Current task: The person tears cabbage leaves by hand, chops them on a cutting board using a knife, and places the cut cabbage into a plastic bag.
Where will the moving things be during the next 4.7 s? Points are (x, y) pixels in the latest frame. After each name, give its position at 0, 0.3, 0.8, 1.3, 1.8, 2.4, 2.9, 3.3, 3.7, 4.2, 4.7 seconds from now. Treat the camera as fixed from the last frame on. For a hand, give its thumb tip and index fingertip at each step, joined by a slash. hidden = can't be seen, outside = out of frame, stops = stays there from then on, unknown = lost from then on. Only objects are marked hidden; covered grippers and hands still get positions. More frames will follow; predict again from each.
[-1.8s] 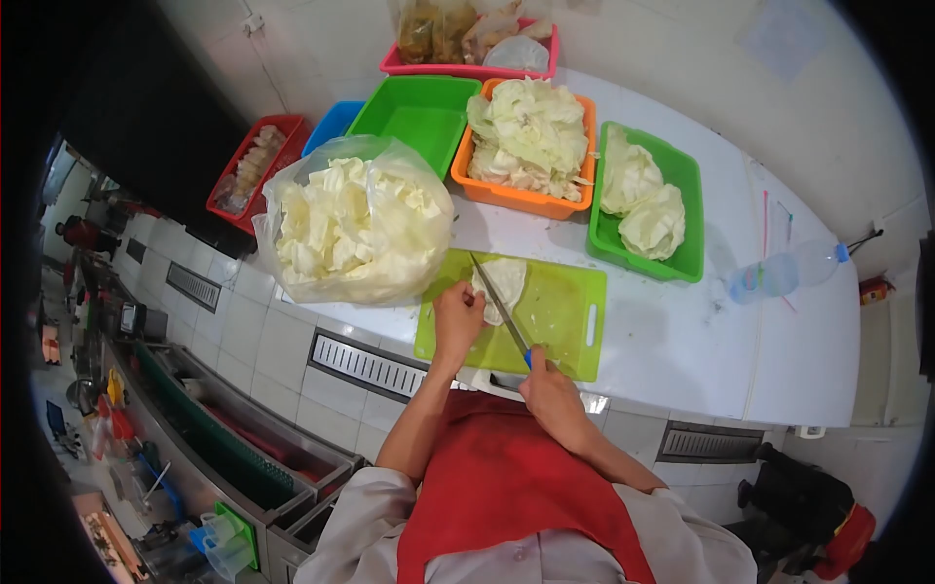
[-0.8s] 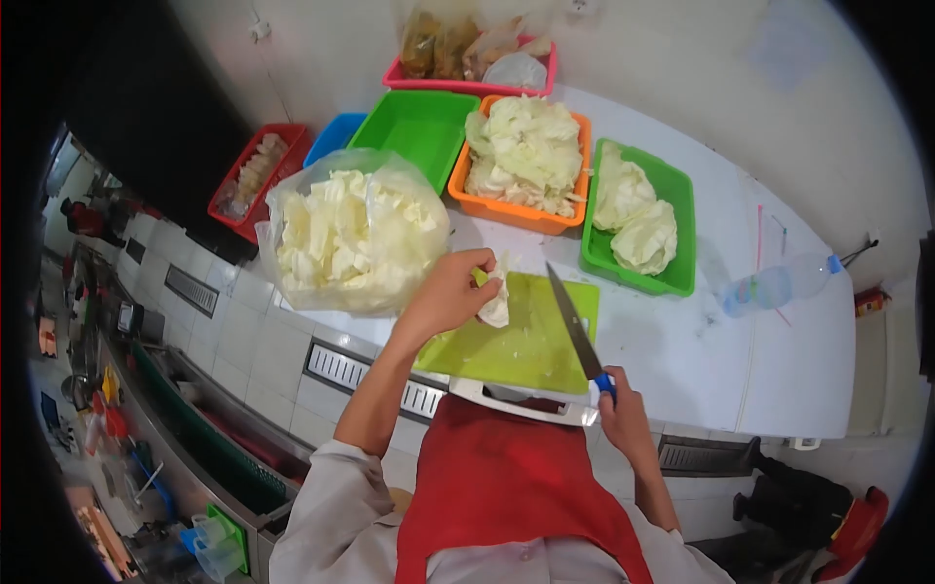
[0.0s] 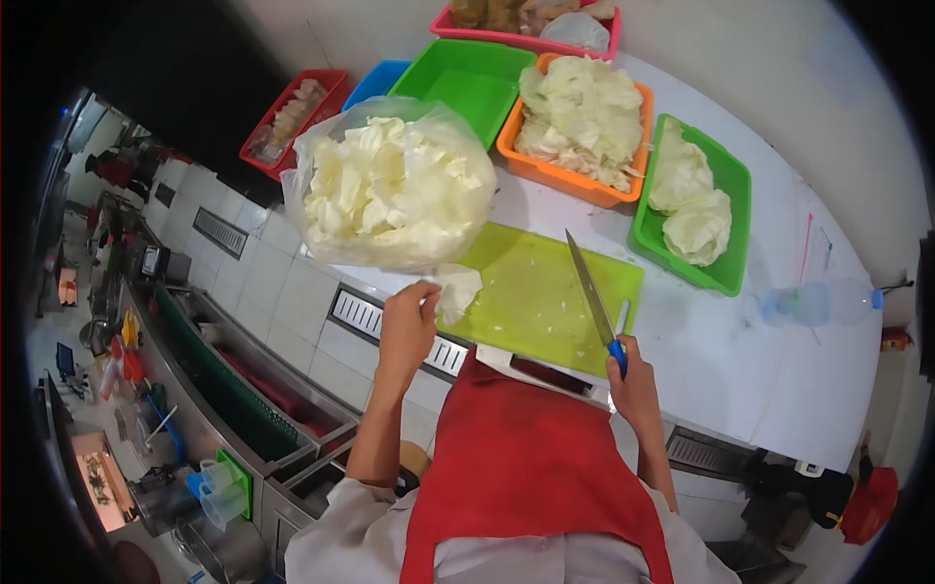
blue-handled kitchen knife: (599, 310) (584, 301) (567, 276) (533, 229) (594, 317) stops
small pale cabbage leaf: (454, 292) (456, 289) (507, 292) (514, 284) hidden hidden hidden hidden hidden hidden hidden
large pale cabbage leaf: (698, 228) (698, 228) (698, 228) (698, 228) (698, 228) (698, 228) (699, 229) (701, 234) (739, 227) (709, 229) (729, 217)
left hand: (440, 296)/(435, 285) (456, 306)/(442, 286) (482, 313)/(489, 309) (479, 322)/(472, 286) (287, 169)/(289, 174) (311, 144)/(296, 138) (520, 426)/(533, 389) (476, 386)/(490, 376) (507, 360)/(518, 337) (528, 348)/(532, 321) (564, 323)/(561, 299)
right hand: (612, 356)/(618, 338) (598, 347)/(602, 324) (566, 318)/(578, 289) (532, 265)/(524, 265) (329, 196)/(328, 177) (357, 203)/(347, 180) (716, 227)/(731, 208) (724, 247)/(720, 245) (754, 206)/(745, 188) (730, 210)/(730, 208) (760, 205)/(767, 195)

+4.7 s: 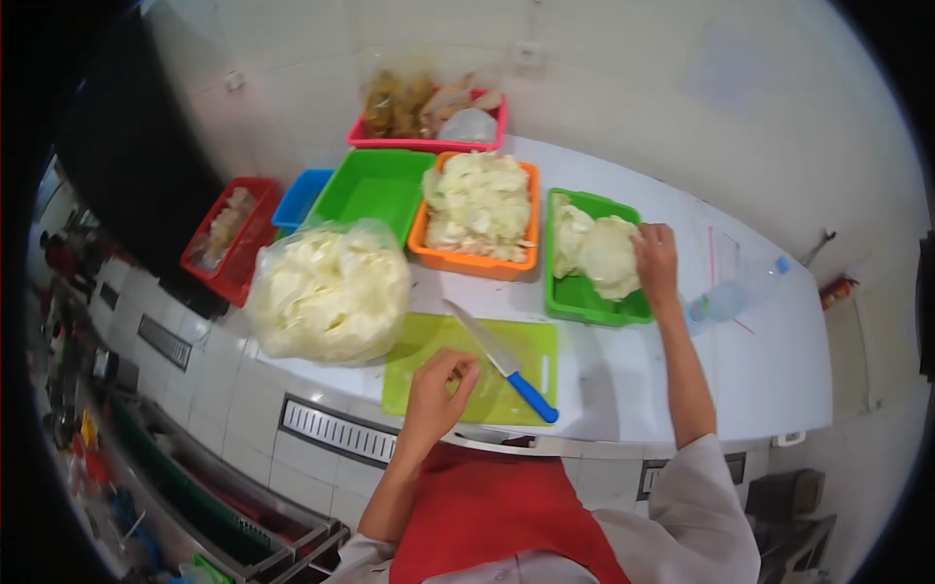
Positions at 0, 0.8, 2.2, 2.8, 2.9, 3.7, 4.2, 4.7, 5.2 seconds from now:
blue-handled kitchen knife: (503, 362) (503, 362) (481, 369) (476, 372) (473, 367) (554, 456) (464, 398) (459, 390) (492, 417)
large pale cabbage leaf: (611, 255) (496, 347) (477, 375) (465, 364) (464, 362) (471, 368) (463, 372) stops
left hand: (483, 377)/(477, 359) (462, 332)/(464, 335) (456, 366)/(453, 349) (437, 348)/(442, 339) (438, 348)/(442, 339) (431, 347)/(428, 335) (424, 370)/(416, 355) (430, 371)/(420, 356) (431, 373)/(424, 361)
right hand: (637, 236)/(640, 226) (603, 246)/(608, 231) (499, 412)/(503, 394) (495, 410)/(499, 399) (493, 404)/(498, 396) (579, 484)/(587, 473) (485, 433)/(493, 425) (481, 428)/(487, 422) (525, 455)/(531, 446)

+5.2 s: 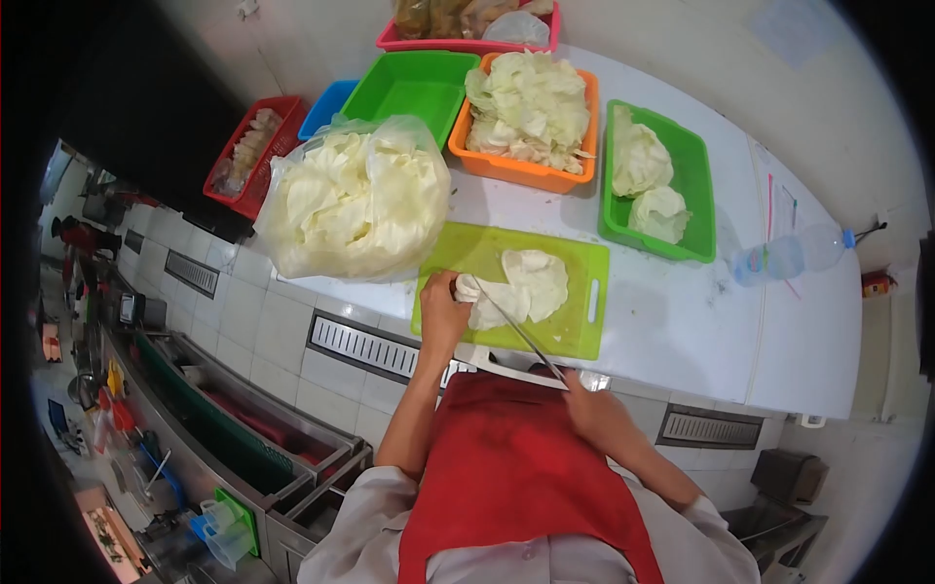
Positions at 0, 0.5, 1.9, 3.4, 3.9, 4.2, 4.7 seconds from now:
blue-handled kitchen knife: (535, 347) (593, 321) (572, 235) (593, 264) stops
large pale cabbage leaf: (505, 293) (533, 286) (536, 297) hidden hidden hidden hidden
left hand: (468, 292)/(461, 278) (524, 293)/(523, 254) (526, 318)/(533, 280) (389, 212)/(401, 181) (394, 202)/(396, 170) (367, 174)/(372, 149) (394, 195)/(409, 178)
right hand: (566, 394)/(573, 384) (634, 355)/(640, 343) (577, 267)/(574, 239) (398, 125)/(381, 134) (411, 147)/(404, 143) (453, 161)/(448, 164) (480, 195)/(468, 202)

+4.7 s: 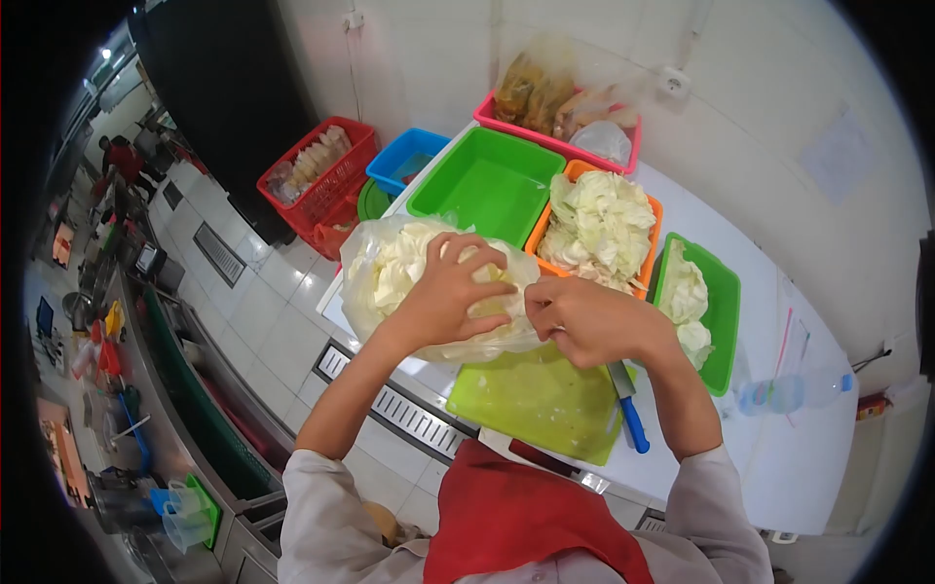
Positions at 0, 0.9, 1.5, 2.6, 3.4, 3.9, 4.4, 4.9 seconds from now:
blue-handled kitchen knife: (622, 385) (622, 385) (619, 371) (575, 456) (547, 426) (636, 436) (600, 380) (600, 391)
round pale cabbage leaf: (694, 345) (708, 343) (556, 416) (561, 395) (548, 396) (550, 400) (554, 400) (542, 390)
left hand: (487, 302)/(506, 293) (543, 384)/(547, 356) (542, 383)/(549, 372) (535, 373)/(547, 352) (512, 384)/(517, 356) (530, 388)/(531, 365) (538, 388)/(550, 362) (519, 376)/(512, 354)
right hand: (568, 333)/(557, 336) (729, 333)/(737, 308) (613, 423)/(629, 396) (584, 498)/(591, 482) (557, 472)/(563, 460) (635, 460)/(644, 455) (605, 416)/(618, 403) (547, 398)/(545, 392)

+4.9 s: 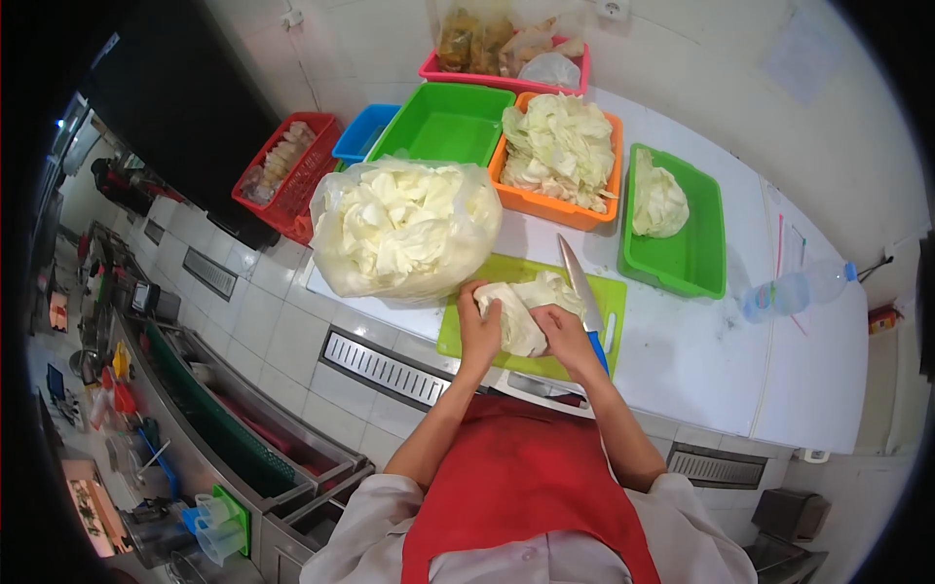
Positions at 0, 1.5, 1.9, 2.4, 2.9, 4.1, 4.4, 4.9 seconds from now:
blue-handled kitchen knife: (586, 304) (597, 428) (611, 309) (589, 293) (586, 295) (581, 290) (595, 295) (625, 341)
round pale cabbage leaf: (526, 312) (539, 310) (546, 314) (548, 310) (560, 307) stops
left hand: (500, 301)/(488, 281) (473, 328)/(466, 301) (522, 334)/(523, 317) (515, 318)/(524, 291) (375, 192)/(381, 166) (417, 246)/(421, 192) (430, 233)/(437, 188) (555, 314)/(560, 278)
right hand: (531, 318)/(529, 313) (628, 468)/(627, 441) (626, 353)/(628, 331) (605, 338)/(611, 315) (598, 344)/(604, 316) (594, 341)/(599, 315) (604, 332)/(609, 318) (658, 372)/(647, 337)

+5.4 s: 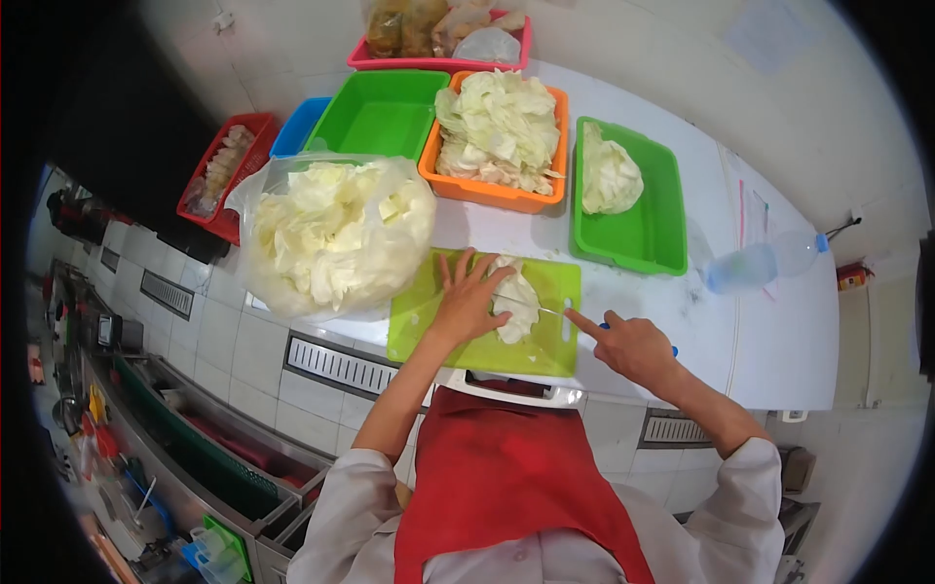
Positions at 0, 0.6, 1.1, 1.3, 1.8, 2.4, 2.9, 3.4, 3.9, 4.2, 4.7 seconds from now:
blue-handled kitchen knife: (577, 318) (569, 286) (549, 305) (546, 314) (557, 320) (549, 324) (552, 319) (561, 323) (549, 278) (519, 269) (546, 283)
round pale cabbage leaf: (513, 299) (497, 277) (486, 279) (488, 280) (488, 279) (479, 280) (480, 285) (480, 290) (459, 287) stops
left hand: (507, 311)/(512, 268) (486, 279)/(487, 268) (472, 278)/(476, 267) (477, 278)/(479, 269) (471, 279)/(476, 269) (465, 282)/(461, 273) unknown
right hand: (605, 346)/(575, 307) (600, 333)/(586, 295) (579, 342)/(579, 326) (572, 348)/(576, 337) (574, 335)/(575, 326) (576, 355)/(579, 339) (582, 351)/(582, 334) (594, 353)/(587, 331) (581, 307)/(580, 282) (534, 297)/(532, 278) (554, 231)/(548, 237)

